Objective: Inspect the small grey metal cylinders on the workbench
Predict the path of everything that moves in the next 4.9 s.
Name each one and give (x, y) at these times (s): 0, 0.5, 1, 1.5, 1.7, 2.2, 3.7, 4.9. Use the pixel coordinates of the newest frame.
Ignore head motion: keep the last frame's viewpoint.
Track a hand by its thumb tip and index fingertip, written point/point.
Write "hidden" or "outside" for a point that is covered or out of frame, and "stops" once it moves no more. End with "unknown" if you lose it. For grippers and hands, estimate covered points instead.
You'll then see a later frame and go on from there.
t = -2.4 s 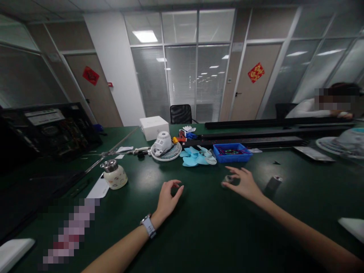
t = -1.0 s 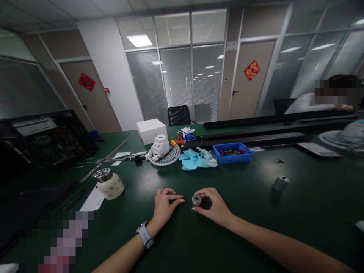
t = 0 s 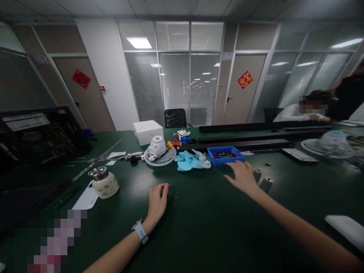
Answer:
right hand: (225, 176)/(225, 167) (178, 199)/(175, 198) (257, 165)/(258, 164) (259, 168)/(260, 168) (259, 168)/(258, 168) (260, 168)/(255, 169) (265, 170)/(264, 169) (259, 168)/(253, 165)

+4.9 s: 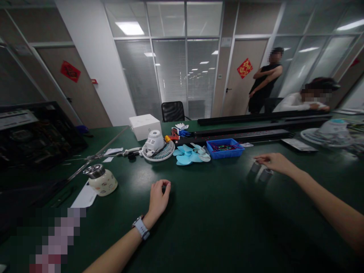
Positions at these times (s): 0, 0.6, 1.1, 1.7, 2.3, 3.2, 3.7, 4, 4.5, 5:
small grey metal cylinder: (266, 175) (260, 174) (188, 194) (187, 195) (251, 179) (277, 179) stops
tiny dark screw: hidden hidden hidden (172, 195) (167, 195) (167, 194) (276, 170) (277, 171) hidden hidden
left hand: (169, 184)/(170, 185) (170, 183)/(170, 184) (188, 192)/(189, 185) (169, 194)/(170, 190) (155, 184)/(159, 183) (154, 185)/(158, 183) (158, 184)/(160, 183) stops
right hand: (260, 161)/(254, 158) (253, 178)/(257, 174) (186, 202)/(185, 191) (186, 204)/(184, 192) (246, 183)/(248, 176) (167, 195)/(167, 192) (279, 170)/(278, 169) stops

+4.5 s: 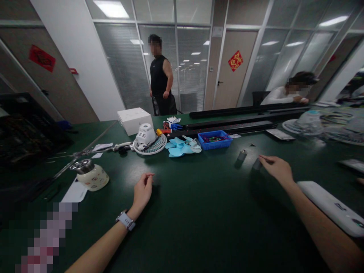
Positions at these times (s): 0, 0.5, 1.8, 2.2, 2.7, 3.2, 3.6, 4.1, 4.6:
small grey metal cylinder: (242, 155) (242, 155) (242, 152) (180, 180) (176, 182) (175, 183) (218, 160) (251, 156) (251, 156)
left hand: (151, 176)/(154, 175) (152, 176)/(154, 175) (151, 176)/(154, 176) (169, 182)/(171, 177) (174, 177)/(176, 176) (160, 185)/(161, 179) (151, 177)/(155, 175) (148, 176)/(152, 174) (147, 178)/(150, 175)
right hand: (261, 157)/(262, 156) (260, 157)/(262, 157) (237, 155)/(238, 149) (181, 187)/(178, 168) (177, 190)/(175, 174) (176, 192)/(173, 177) (217, 165)/(217, 159) (226, 154)/(226, 150) (160, 188)/(161, 183)

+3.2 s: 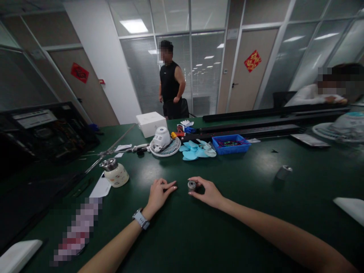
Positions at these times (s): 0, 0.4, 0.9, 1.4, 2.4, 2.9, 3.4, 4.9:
small grey metal cylinder: (192, 187) (236, 166) (274, 163) stops
small grey metal cylinder: (284, 172) (284, 172) (284, 172) (284, 172) (284, 172) (284, 172) (231, 175) (191, 190)
left hand: (175, 187)/(176, 181) (167, 179)/(169, 177) (164, 178)/(167, 176) (162, 179)/(166, 177) (165, 180)/(167, 177) (165, 180)/(167, 178) (171, 181)/(172, 179) (176, 184)/(177, 181)
right hand: (191, 195)/(188, 181) (233, 171)/(233, 165) (243, 160)/(243, 156) (174, 190)/(175, 186) (278, 157)/(281, 157) (284, 164)/(286, 164) (228, 180)/(228, 172) (191, 198)/(190, 185)

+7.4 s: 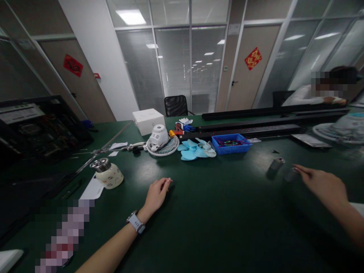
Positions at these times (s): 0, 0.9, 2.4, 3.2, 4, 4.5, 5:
small grey metal cylinder: (277, 165) (271, 159) (192, 188) (241, 173) (275, 162) stops
tiny dark screw: hidden hidden (177, 190) (175, 189) (193, 178) (273, 154) (275, 153)
left hand: (170, 180)/(172, 182) (170, 181)/(172, 182) (176, 189)/(176, 185) (163, 183)/(165, 196) (166, 184)/(167, 195) stops
right hand: (298, 169)/(296, 168) (262, 161)/(265, 154) (188, 196)/(188, 180) (263, 158)/(267, 153) (197, 178)/(195, 177) (276, 155)/(275, 154) (277, 154)/(277, 154)

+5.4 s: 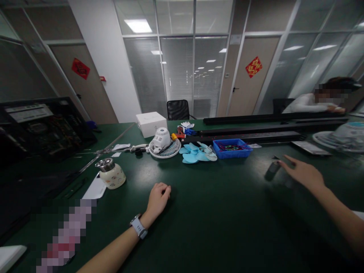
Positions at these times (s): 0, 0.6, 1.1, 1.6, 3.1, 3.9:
small grey metal cylinder: (291, 180) (265, 181) (187, 195) (187, 195) (297, 184) (297, 184)
tiny dark screw: hidden hidden hidden (178, 187) (174, 194) hidden
left hand: (170, 186)/(169, 198) (172, 186)/(170, 198) (187, 191)/(189, 184) (176, 187)/(178, 184) (157, 182)/(162, 181) (160, 182)/(164, 181)
right hand: (280, 162)/(285, 160) (254, 180)/(255, 176) (183, 202)/(183, 191) (182, 203)/(183, 190) (175, 197)/(175, 190) (295, 175)/(295, 176)

